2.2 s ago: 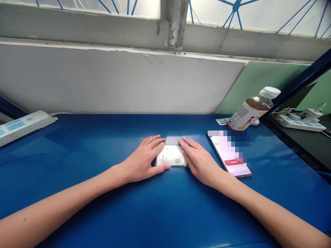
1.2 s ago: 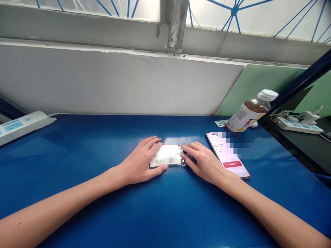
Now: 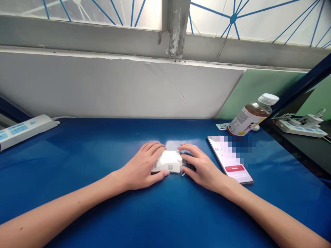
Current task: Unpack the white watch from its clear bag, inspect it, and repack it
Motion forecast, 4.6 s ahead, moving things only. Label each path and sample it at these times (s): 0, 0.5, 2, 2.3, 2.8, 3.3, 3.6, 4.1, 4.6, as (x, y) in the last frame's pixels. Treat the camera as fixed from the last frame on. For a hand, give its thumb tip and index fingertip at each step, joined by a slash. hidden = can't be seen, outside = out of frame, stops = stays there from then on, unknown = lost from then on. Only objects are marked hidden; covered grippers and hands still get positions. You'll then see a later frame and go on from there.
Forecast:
white wristwatch: hidden hidden (183, 156) (185, 160) (189, 159) (188, 156) (193, 144) (183, 154) (171, 134)
clear plastic bag with white label: (169, 162) (169, 161) (168, 158) (169, 160) (170, 161) (169, 160) (170, 162) (162, 160) (162, 160)
left hand: (168, 171)/(169, 151) (168, 171)/(169, 152) (166, 167)/(163, 149) (167, 171)/(167, 151) (167, 171)/(166, 151) (167, 171)/(166, 151) (167, 173)/(166, 151) (169, 171)/(175, 152) (170, 161)/(174, 180)
right hand: (182, 166)/(178, 162) (183, 165)/(178, 160) (191, 160)/(186, 157) (186, 169)/(181, 156) (190, 166)/(186, 156) (192, 160)/(183, 155) (198, 150)/(189, 136) (188, 162)/(181, 144) (152, 141)/(156, 145)

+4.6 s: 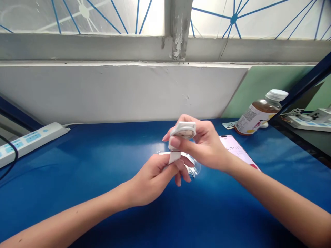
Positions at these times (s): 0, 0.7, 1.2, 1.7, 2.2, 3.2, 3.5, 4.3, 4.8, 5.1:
white wristwatch: (184, 133) (177, 134) (176, 134) (174, 131) (178, 132) (180, 137) (189, 130) (178, 133) (172, 138) (171, 138)
left hand: (184, 160)/(189, 179) (184, 154)/(196, 169) (181, 155)/(195, 168) (184, 152)/(189, 159) (187, 157)/(200, 171) (187, 161)/(193, 167) (172, 150)/(202, 179) (178, 148)/(185, 143) (185, 156)/(185, 154) (182, 151)/(187, 162)
right hand: (168, 140)/(170, 144) (172, 123)/(157, 131) (179, 119)/(158, 129) (173, 121)/(165, 125) (164, 136)/(155, 139) (172, 128)/(158, 133) (186, 114)/(176, 119) (172, 124)/(171, 126) (167, 127)/(164, 131) (167, 129)/(162, 133)

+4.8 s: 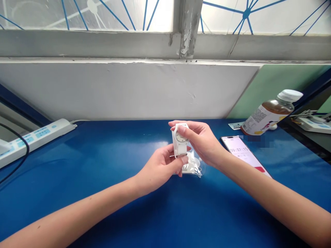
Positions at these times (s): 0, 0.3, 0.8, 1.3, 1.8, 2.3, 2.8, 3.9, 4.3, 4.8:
white wristwatch: (180, 138) (179, 137) (187, 147) (184, 144) (185, 144) (185, 145) (184, 144) (187, 150) (191, 158) (199, 150)
left hand: (194, 157)/(192, 155) (191, 152)/(195, 163) (197, 161)/(200, 170) (196, 157)/(199, 166) (195, 158)/(200, 167) (196, 158)/(199, 166) (195, 159)/(199, 167) (179, 154)/(187, 147) (184, 166)/(192, 157) (183, 172)/(184, 154)
right hand: (176, 126)/(172, 130) (175, 128)/(170, 132) (187, 113)/(166, 130) (190, 112)/(167, 126) (188, 112)/(167, 128) (187, 111)/(169, 128) (188, 111)/(169, 129) (199, 159)/(191, 142) (202, 167)/(191, 156) (210, 157)/(203, 151)

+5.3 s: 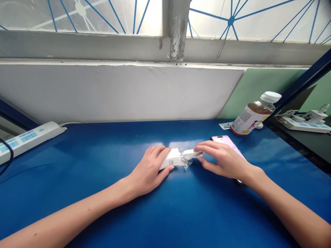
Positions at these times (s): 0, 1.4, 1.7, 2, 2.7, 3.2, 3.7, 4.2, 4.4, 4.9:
left hand: (171, 166)/(173, 151) (173, 169)/(175, 153) (174, 171)/(176, 153) stops
right hand: (201, 158)/(195, 153) (187, 176)/(182, 161) (186, 185)/(180, 164) (192, 162)/(189, 153) (188, 171)/(180, 158) (187, 171)/(178, 161) (186, 171)/(178, 159) (178, 179)/(177, 159) (176, 179)/(175, 159) (184, 168)/(177, 159)

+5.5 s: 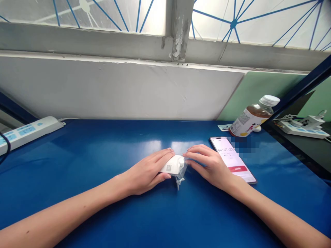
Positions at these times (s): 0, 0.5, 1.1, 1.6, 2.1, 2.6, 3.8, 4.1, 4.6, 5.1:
white wristwatch: hidden (188, 155) (184, 160) (179, 161) (178, 161) (176, 160) (175, 157) (176, 157) (176, 153) (178, 160)
clear plastic bag with white label: (174, 166) (186, 156) (184, 167) (181, 168) (179, 166) (177, 165) (175, 162) (176, 162) (173, 156) (173, 160)
left hand: (170, 176)/(177, 155) (168, 174)/(171, 144) (171, 190)/(178, 149) (171, 191)/(177, 149) (171, 186)/(174, 149) (169, 183)/(170, 150) (170, 182)/(171, 149) (168, 177)/(168, 146) (163, 158)/(165, 147) (170, 173)/(168, 149)
right hand: (189, 161)/(182, 157) (200, 148)/(197, 149) (190, 148)/(186, 145) (187, 155)/(183, 145) (186, 181)/(182, 149) (182, 178)/(177, 149) (181, 177)/(179, 146) (183, 174)/(180, 148) (188, 162)/(183, 152) (187, 173)/(182, 148)

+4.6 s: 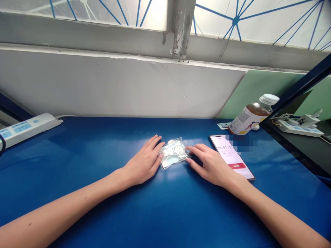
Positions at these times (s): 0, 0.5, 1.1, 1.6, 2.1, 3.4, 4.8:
left hand: (163, 155)/(165, 145) (171, 170)/(169, 146) (168, 170)/(165, 144) (167, 170)/(165, 144) (166, 164)/(167, 146) (165, 168)/(168, 147) (165, 166)/(168, 148)
right hand: (189, 159)/(184, 150) (188, 170)/(182, 145) (187, 165)/(185, 143) (188, 166)/(185, 143) (189, 166)/(182, 148) (189, 159)/(184, 144) (192, 154)/(186, 143)

